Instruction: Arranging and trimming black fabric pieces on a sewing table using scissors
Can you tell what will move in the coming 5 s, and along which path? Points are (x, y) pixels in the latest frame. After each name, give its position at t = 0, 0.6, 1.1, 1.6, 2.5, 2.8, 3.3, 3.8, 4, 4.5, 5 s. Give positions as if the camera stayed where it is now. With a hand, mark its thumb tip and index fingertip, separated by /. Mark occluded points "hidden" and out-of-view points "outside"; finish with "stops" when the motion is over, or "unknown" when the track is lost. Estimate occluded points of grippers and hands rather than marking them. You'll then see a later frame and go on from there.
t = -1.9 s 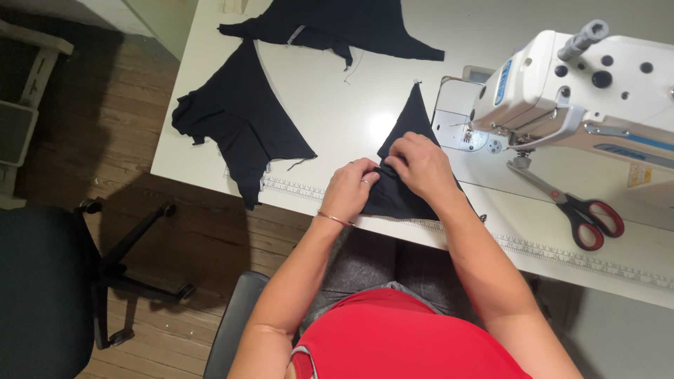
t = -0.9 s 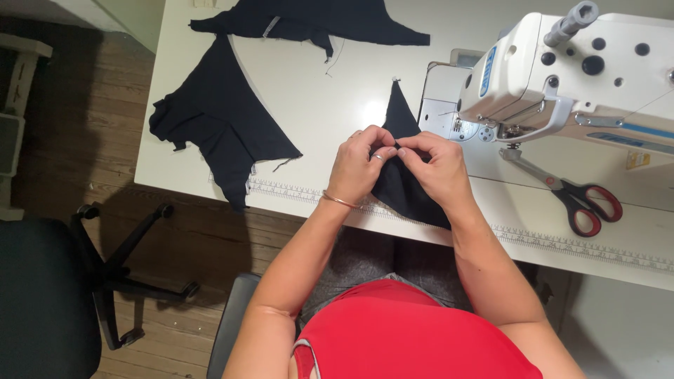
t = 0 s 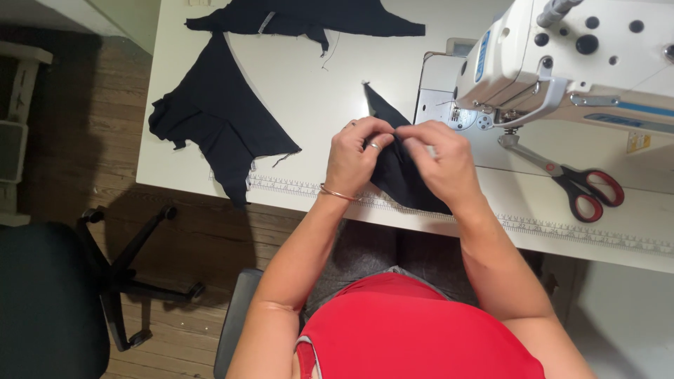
black fabric piece: (400, 166) (387, 152) (383, 151) (384, 151) (390, 188) (376, 189) (397, 199) (415, 182) (413, 177) (401, 157) (404, 149)
left hand: (393, 134)/(393, 131) (353, 126)/(356, 129) (351, 126)/(351, 128) (353, 128)/(354, 130) (365, 153)/(366, 151) (343, 151)/(345, 148) (435, 134)/(431, 132) (444, 133)/(439, 128) (441, 126)/(443, 122) (437, 156)/(448, 127) (440, 149)/(452, 120)
right hand: (416, 138)/(405, 132) (413, 160)/(424, 153) (396, 159)/(406, 144) (399, 157)/(405, 151) (422, 185)/(394, 175) (398, 192)/(369, 174) (423, 195)/(433, 158) (440, 176)/(440, 156) (436, 183)/(440, 155) (434, 167)/(449, 135) (443, 158)/(458, 128)

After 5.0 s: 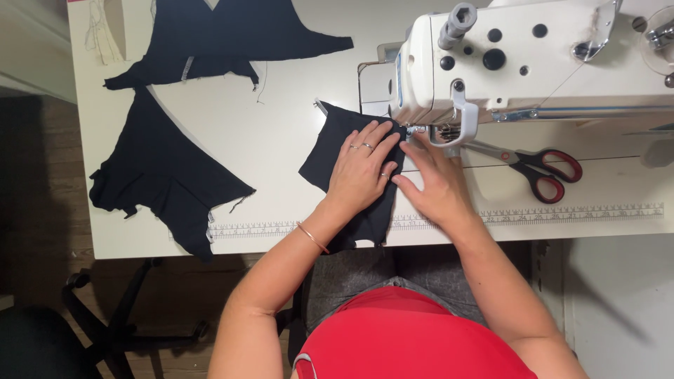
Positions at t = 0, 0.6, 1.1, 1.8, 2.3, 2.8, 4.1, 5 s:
black fabric piece: (356, 174) (353, 169) (353, 168) (359, 174) (361, 174) (360, 176) (353, 172) (351, 160)
left hand: (393, 165)/(397, 135) (389, 161)/(401, 136) (388, 162)/(401, 136) (343, 173)/(365, 170) (358, 165)/(356, 170) (347, 141)/(361, 137) (386, 171)/(404, 150) (387, 152)/(384, 137)
right hand: (396, 176)/(403, 145) (595, 172)/(658, 152) (612, 184)/(617, 159) (429, 200)/(410, 188) (405, 204)/(389, 188) (401, 205)/(388, 188) (404, 200)/(388, 189) (404, 180)/(391, 171)

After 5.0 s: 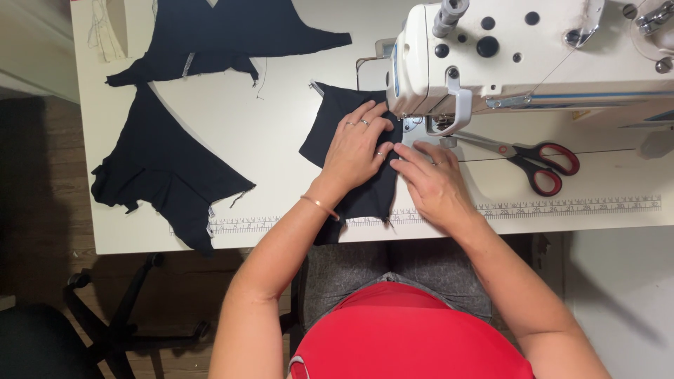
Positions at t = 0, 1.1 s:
black fabric piece: (354, 154) (353, 132)
left hand: (390, 145)/(387, 130) (386, 115)/(384, 99)
right hand: (407, 173)/(394, 164) (410, 149)/(399, 135)

